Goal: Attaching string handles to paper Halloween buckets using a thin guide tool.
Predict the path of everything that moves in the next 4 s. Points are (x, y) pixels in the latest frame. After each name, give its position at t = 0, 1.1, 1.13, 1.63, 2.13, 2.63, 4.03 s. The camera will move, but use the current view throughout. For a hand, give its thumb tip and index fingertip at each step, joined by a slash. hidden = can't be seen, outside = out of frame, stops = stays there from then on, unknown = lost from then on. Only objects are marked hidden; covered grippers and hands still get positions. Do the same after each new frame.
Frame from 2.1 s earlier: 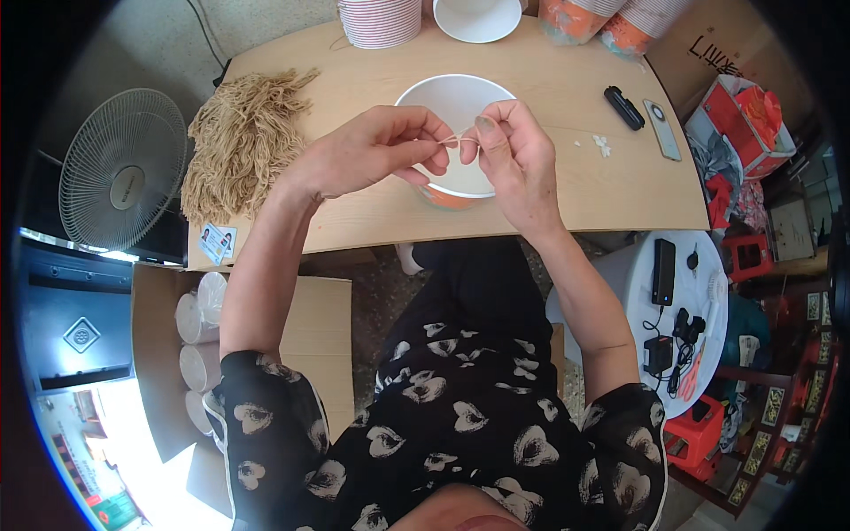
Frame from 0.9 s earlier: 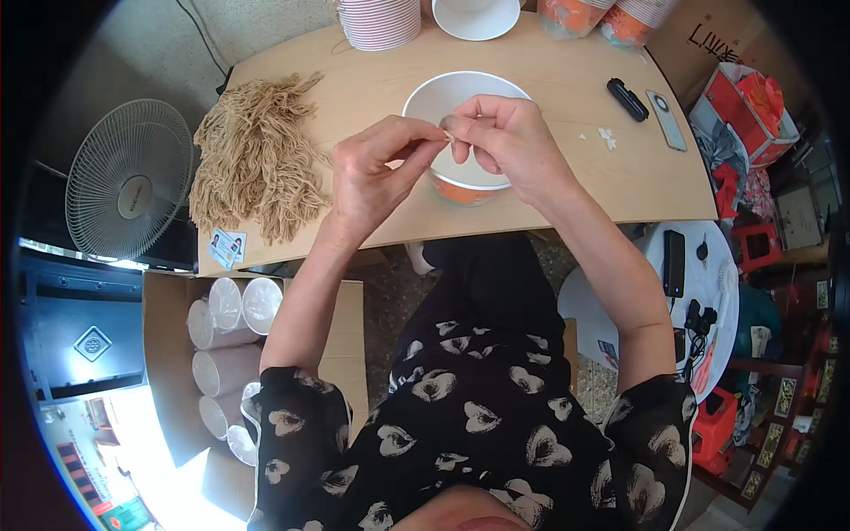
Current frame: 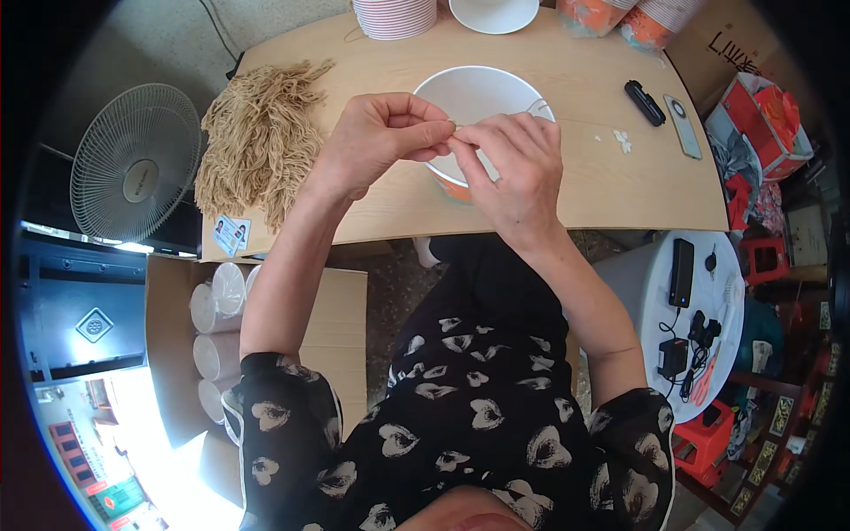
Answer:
tan twine string: (456, 129) (462, 130) (461, 130) (462, 132) (464, 134) (459, 145) (461, 133)
left hand: (447, 127)/(447, 125) (453, 136)/(451, 131) (453, 137)/(451, 131) (456, 146)/(453, 134) (450, 138)/(452, 132) (451, 151)/(450, 139) (451, 152)/(453, 131)
right hand: (454, 149)/(466, 140) (468, 141)/(470, 134) (469, 141)/(471, 133) (473, 134)/(469, 133) (479, 122)/(469, 117) (465, 144)/(462, 138) (469, 134)/(465, 139)

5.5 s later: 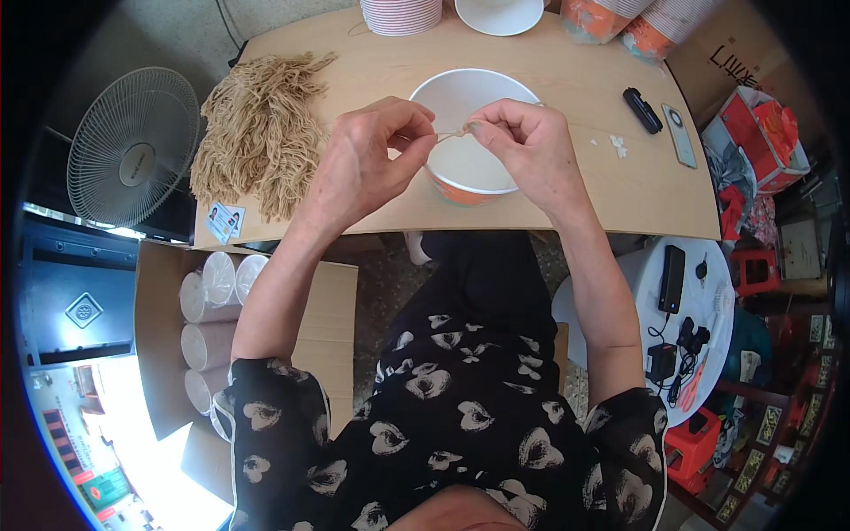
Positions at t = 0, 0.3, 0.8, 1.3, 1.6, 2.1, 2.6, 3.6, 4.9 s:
orange paper Halloween bucket: (475, 133) (474, 134) (468, 136) (471, 139) (485, 133) (496, 101) outside outside hidden
tan twine string: (454, 133) (455, 130) (460, 132) (463, 124) (499, 104) (556, 105) hidden hidden hidden
orange paper Halloween bucket: (499, 11) (499, 11) (499, 11) (499, 11) (499, 11) (499, 11) (499, 11) (499, 11) (529, 29)
left hand: (427, 141)/(425, 131) (429, 140)/(426, 134) (440, 148)/(427, 143) (442, 134)/(440, 123) (429, 153)/(429, 143) (447, 151)/(457, 134) unknown
right hand: (475, 126)/(471, 128) (477, 122)/(473, 124) (479, 119)/(479, 124) (479, 124)/(487, 120) (549, 81)/(549, 82) (594, 94)/(595, 87) unknown

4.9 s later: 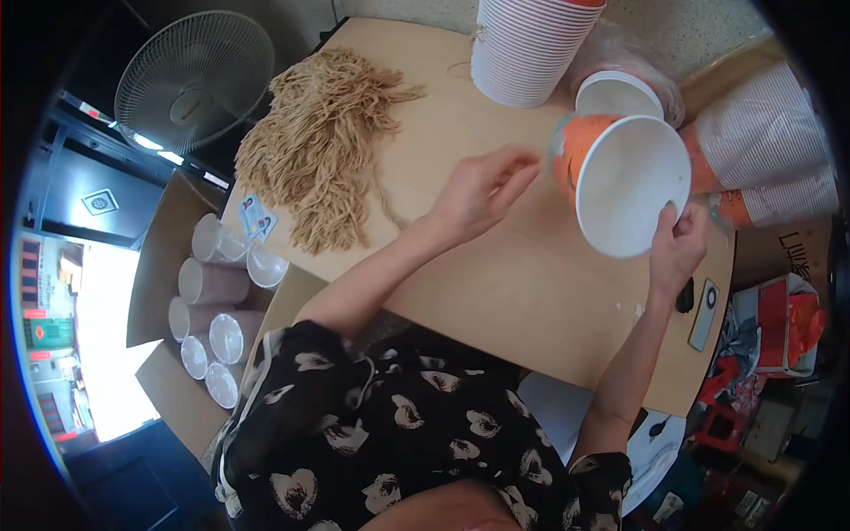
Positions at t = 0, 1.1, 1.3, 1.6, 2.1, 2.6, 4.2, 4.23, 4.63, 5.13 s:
orange paper Halloween bucket: (624, 182) (535, 228) (535, 228) (535, 228) (535, 228) (535, 228) (522, 236) (521, 236) (515, 233) (512, 236)
tan twine string: hidden hidden (390, 172) (472, 281) (513, 351) (497, 353) (593, 227) (591, 226) (574, 234) (565, 245)
left hand: (531, 178)/(528, 159) (373, 151)/(372, 150) (424, 221)/(426, 216) (479, 337)/(482, 330) (486, 371)/(492, 365) (505, 334)/(522, 326) (514, 167)/(522, 153) (518, 167)/(527, 153) (529, 184)/(521, 173) (533, 185)/(517, 176)
right hand: (670, 202)/(674, 212) (499, 344)/(497, 350) (473, 345)/(460, 339) (505, 334)/(479, 314) (560, 352)/(542, 342) (488, 371)/(483, 372) (593, 254)/(583, 244) (591, 253)/(582, 243) (579, 256)/(570, 248) (569, 264)/(564, 256)

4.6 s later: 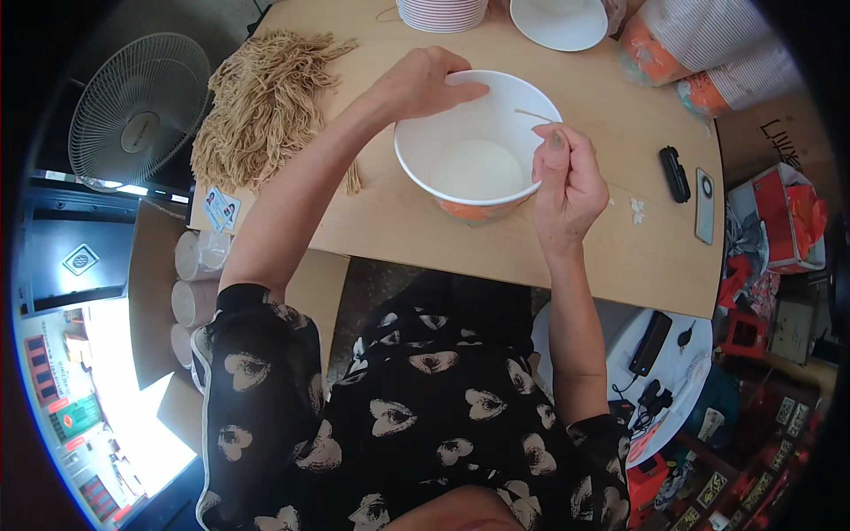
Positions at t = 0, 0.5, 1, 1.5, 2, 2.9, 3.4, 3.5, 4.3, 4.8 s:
orange paper Halloween bucket: (478, 143) (475, 146) (474, 145) (474, 146) (467, 146) (464, 147) (463, 148) (463, 149) (471, 119) (471, 119)
tan twine string: (535, 117) (528, 128) (525, 132) (524, 133) (516, 136) (516, 129) (516, 130) (516, 129) (489, 246) (497, 247)
left hand: (479, 91)/(470, 86) (483, 89)/(466, 89) (480, 88)/(462, 89) (476, 89)/(476, 76) (478, 91)/(494, 82) (469, 86)/(475, 82) (463, 96)/(468, 85) (465, 98)/(470, 88) (432, 42)/(426, 29) (479, 249)/(486, 231)
right hand: (547, 137)/(536, 133) (538, 147)/(531, 141) (533, 152)/(526, 146) (532, 153)/(528, 148) (524, 152)/(518, 149) (527, 149)/(520, 145) (525, 150)/(519, 147) (525, 150)/(519, 147) (558, 227)/(537, 222) (514, 261)/(493, 253)

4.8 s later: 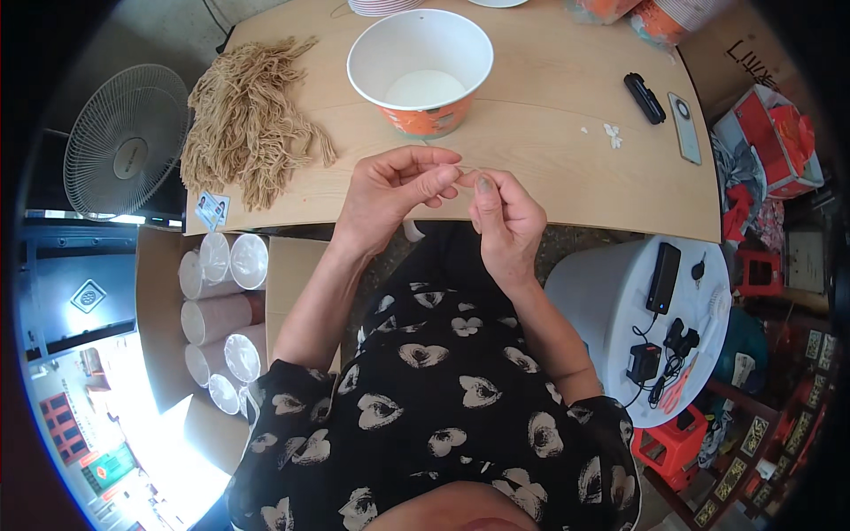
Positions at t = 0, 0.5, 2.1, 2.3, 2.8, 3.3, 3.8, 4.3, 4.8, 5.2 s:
orange paper Halloween bucket: (421, 72) (421, 72) (419, 73) (422, 76) (432, 81) (431, 79) (439, 77) (403, 84) (414, 92) (420, 92)
tan twine string: (466, 171) (453, 176) (460, 112) (466, 119) (477, 126) (481, 122) (501, 108) (517, 93) (538, 103) (547, 103)
left hand: (448, 175)/(454, 161) (424, 159)/(420, 123) (427, 110)/(425, 97) (434, 118)/(431, 105) (446, 113)/(464, 100) (466, 103)/(466, 102) (498, 129)/(518, 81) (473, 122)/(499, 83) (529, 98)/(530, 100) (532, 101)/(532, 104)
right hand: (485, 179)/(464, 180) (471, 189)/(471, 182) (458, 120)/(468, 124) (460, 122)/(469, 125) (474, 131)/(478, 128) (489, 131)/(496, 123) (504, 105)/(505, 101) (526, 95)/(524, 90) (553, 100)/(543, 97) (562, 108)/(551, 107)

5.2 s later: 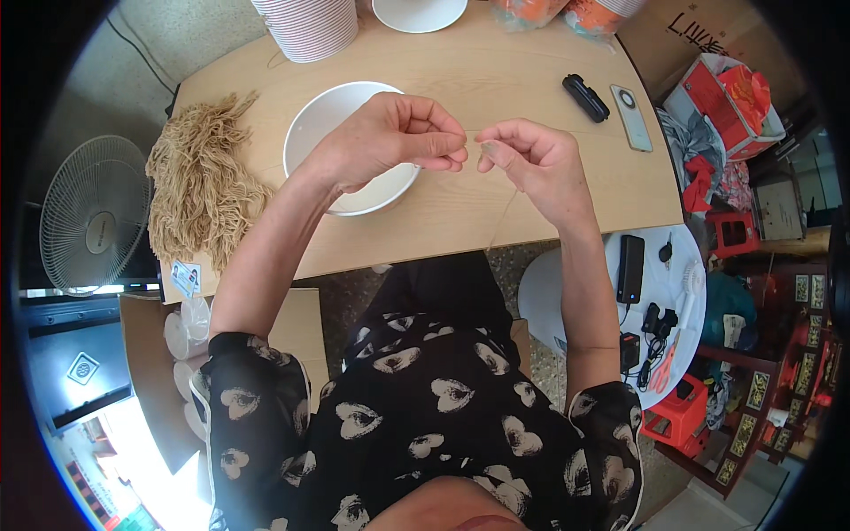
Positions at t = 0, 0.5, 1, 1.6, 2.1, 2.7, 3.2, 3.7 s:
tan twine string: (475, 138) (481, 145) (467, 149) (461, 145) (456, 152) (479, 147) (471, 145) (456, 152)
left hand: (458, 142)/(460, 142) (454, 147)/(462, 149) (455, 161)/(465, 137) (447, 160)/(453, 141) (475, 277)/(528, 267) (466, 140)/(468, 160) (447, 160)/(458, 144) (447, 158)/(457, 134)
right hand: (491, 140)/(481, 140) (499, 146)/(495, 141) (479, 150)/(472, 145) (470, 148)/(471, 149) (475, 151)/(474, 152) (498, 147)/(492, 146) (486, 141)/(480, 142) (465, 148)/(462, 154)

